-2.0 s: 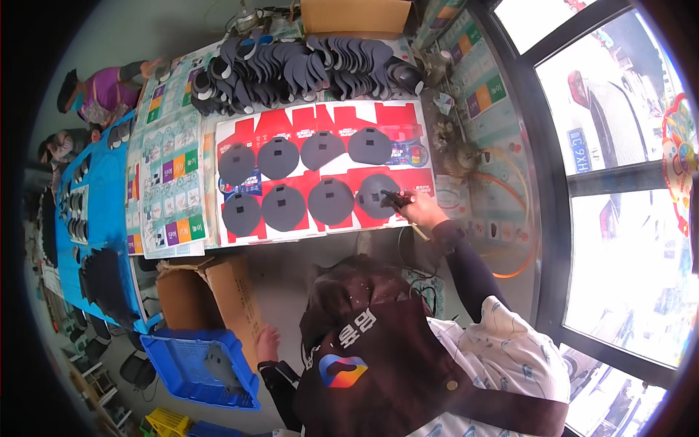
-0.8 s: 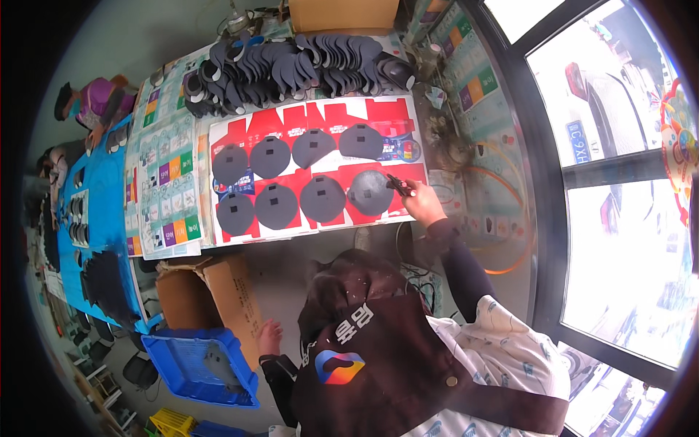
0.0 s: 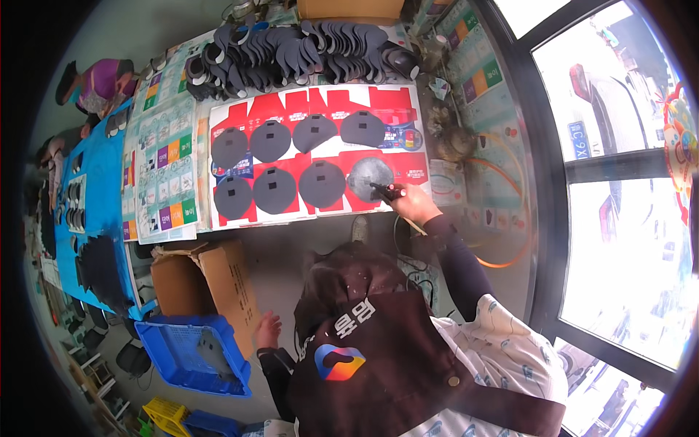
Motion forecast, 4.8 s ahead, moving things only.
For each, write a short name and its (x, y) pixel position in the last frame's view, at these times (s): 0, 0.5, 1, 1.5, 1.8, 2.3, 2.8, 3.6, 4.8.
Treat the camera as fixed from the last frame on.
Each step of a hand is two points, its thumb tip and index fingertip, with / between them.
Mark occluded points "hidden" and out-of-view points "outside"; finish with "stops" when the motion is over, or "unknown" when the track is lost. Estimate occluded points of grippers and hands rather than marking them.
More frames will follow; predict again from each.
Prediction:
black spray gun with hoses: (387, 192) (405, 182) (386, 189) (337, 187) (327, 185) (350, 179) (351, 193) (344, 196) (278, 187)
left hand: (267, 316)/(271, 311) (268, 319)/(272, 315) (265, 319)/(268, 315) (235, 304)/(239, 301) (231, 309)/(236, 308) (238, 311)/(244, 308) (233, 306)/(239, 304) (239, 311)/(245, 309) (237, 324)/(244, 321)
right hand: (392, 196)/(390, 191) (412, 186)/(410, 182) (394, 200)/(392, 194) (343, 193)/(344, 188) (332, 189)/(334, 189) (356, 180)/(356, 178) (357, 195)/(358, 191) (347, 197)/(350, 198) (283, 192)/(286, 181)

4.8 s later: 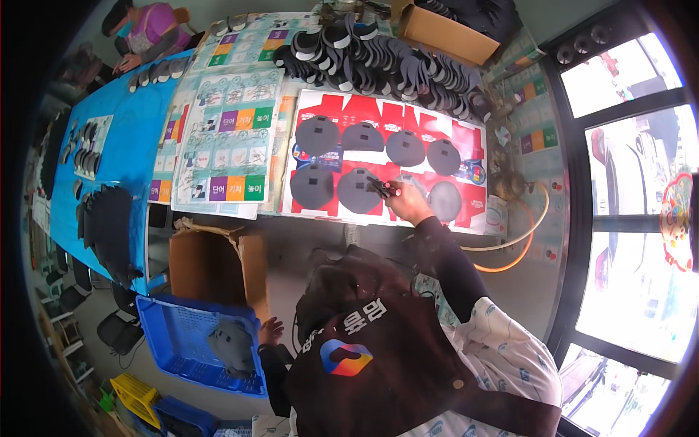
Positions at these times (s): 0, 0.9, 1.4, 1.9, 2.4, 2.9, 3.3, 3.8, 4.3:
black spray gun with hoses: (382, 189) (388, 177) (404, 192) (392, 196) (399, 183) (356, 179) (337, 180) (323, 187) (339, 165)
left hand: (269, 318)/(276, 316) (276, 319)/(283, 316) (275, 317)/(280, 315) (278, 318)/(284, 315) (282, 321)/(288, 318) (288, 323)/(293, 321) (279, 322)/(284, 320) (269, 323)/(274, 320) (277, 325)/(282, 321)
right hand: (390, 195)/(389, 186) (396, 183)/(392, 179) (408, 196)/(406, 192) (398, 204)/(394, 199) (409, 189)/(404, 183) (364, 191)/(359, 184) (345, 182)/(340, 176) (333, 187)/(328, 180) (348, 170)/(342, 164)

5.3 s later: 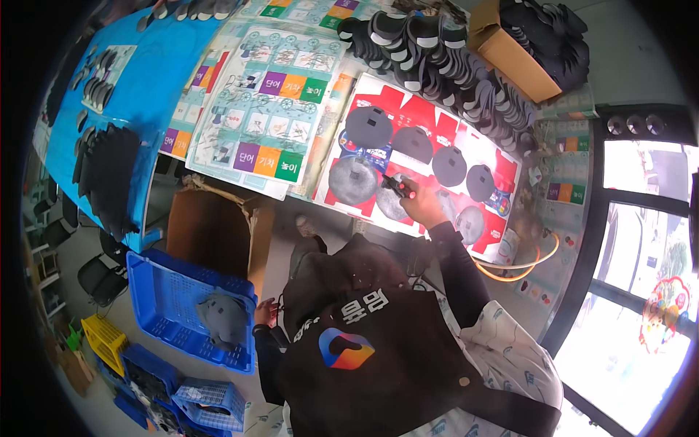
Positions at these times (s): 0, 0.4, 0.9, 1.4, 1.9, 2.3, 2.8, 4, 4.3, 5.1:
black spray gun with hoses: (398, 187) (382, 196) (396, 131) (401, 127) (396, 118) (408, 131) (394, 138) (418, 139) (443, 152) (451, 161)
left hand: (269, 298)/(275, 296) (262, 284)/(268, 283) (263, 295)/(268, 293) (264, 296)/(270, 295) (265, 296)/(270, 294) (269, 297)/(273, 294) (271, 297)/(275, 295) (266, 291)/(270, 289) (264, 285)/(268, 282) (259, 280)/(264, 277)
right hand: (403, 199)/(400, 186) (386, 211)/(385, 203) (404, 136)/(399, 129) (407, 134)/(405, 126) (405, 130)/(401, 120) (409, 136)/(409, 130) (402, 146)/(398, 135) (420, 149)/(420, 139) (435, 167)/(434, 161) (451, 164)/(454, 164)

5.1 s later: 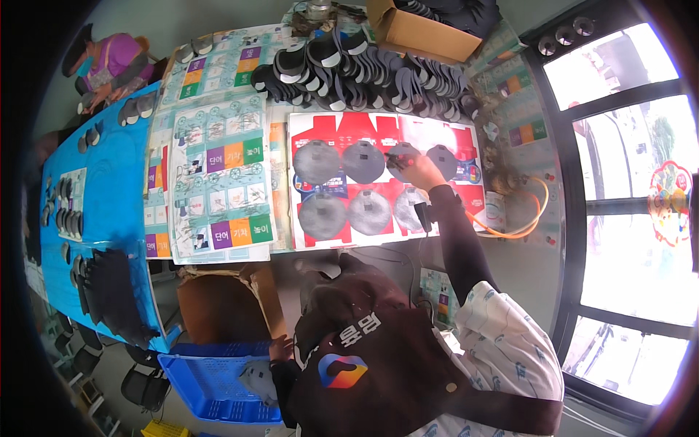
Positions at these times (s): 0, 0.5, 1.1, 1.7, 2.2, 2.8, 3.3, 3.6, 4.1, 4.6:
black spray gun with hoses: (398, 161) (400, 156) (383, 168) (400, 168) (432, 157) (425, 161) (445, 166) (446, 168) (429, 168) (445, 171)
left hand: (282, 337)/(285, 333) (279, 334)/(282, 330) (295, 333)/(298, 328) (294, 331)/(294, 325) (291, 326)/(296, 324) (300, 319)/(302, 316) (312, 320)/(314, 318) (310, 320)/(313, 318) (306, 320)/(309, 318) (305, 317)/(307, 316)
right hand: (398, 163)/(401, 161) (402, 162)/(404, 160) (391, 172)/(390, 170) (403, 173)/(399, 168) (434, 163)/(432, 158) (434, 161)/(429, 160) (452, 165)/(447, 163) (453, 170)/(448, 168) (436, 176)/(434, 166) (452, 173)/(445, 171)

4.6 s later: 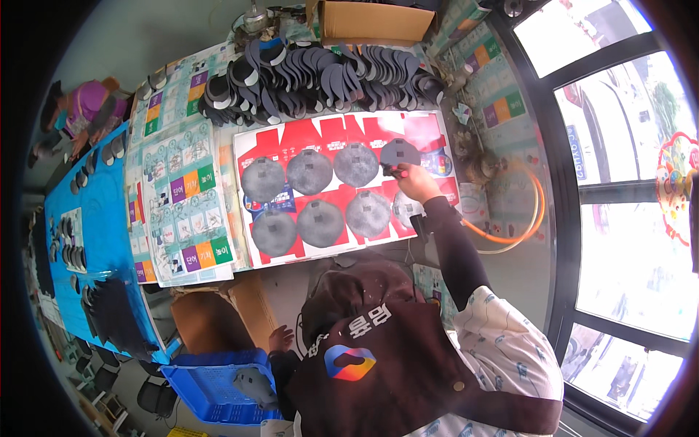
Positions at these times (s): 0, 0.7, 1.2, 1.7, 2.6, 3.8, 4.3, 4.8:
black spray gun with hoses: (395, 170) (430, 161) (430, 160) (446, 174) (447, 156) (425, 166) (438, 157) (433, 178)
left hand: (282, 326)/(285, 325) (286, 317)/(290, 314) (288, 302)/(287, 301) (432, 179)/(437, 168) (284, 257)/(280, 247) (289, 321)/(292, 321) stops
right hand: (402, 172)/(396, 170) (429, 164)/(425, 161) (428, 176)/(425, 166) (431, 187)/(427, 183) (447, 160)/(441, 158) (425, 172)/(422, 169) (440, 162)/(433, 158) (435, 193)/(431, 187)

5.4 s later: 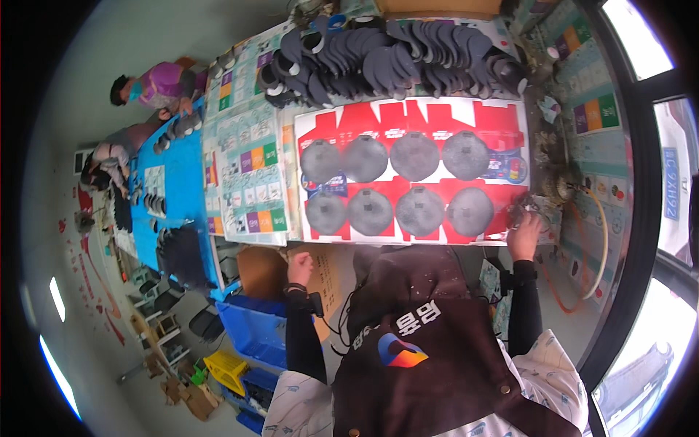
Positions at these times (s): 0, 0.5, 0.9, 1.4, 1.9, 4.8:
round gray fabric piece: (325, 212) (325, 212) (325, 212) (325, 212) (331, 213) (214, 141)
round gray fabric piece: (369, 212) (369, 212) (369, 212) (369, 212) (374, 210) (257, 125)
left hand: (309, 258)/(309, 254) (289, 216)/(273, 202) (287, 220)/(278, 207) (327, 201)/(332, 190) (328, 192)/(329, 192) (312, 153)/(312, 140)
right hand: (519, 229)/(525, 212) (471, 241)/(471, 229) (381, 228)/(379, 220) (385, 210)/(384, 201) (382, 189)/(386, 187) (415, 248)/(421, 246)

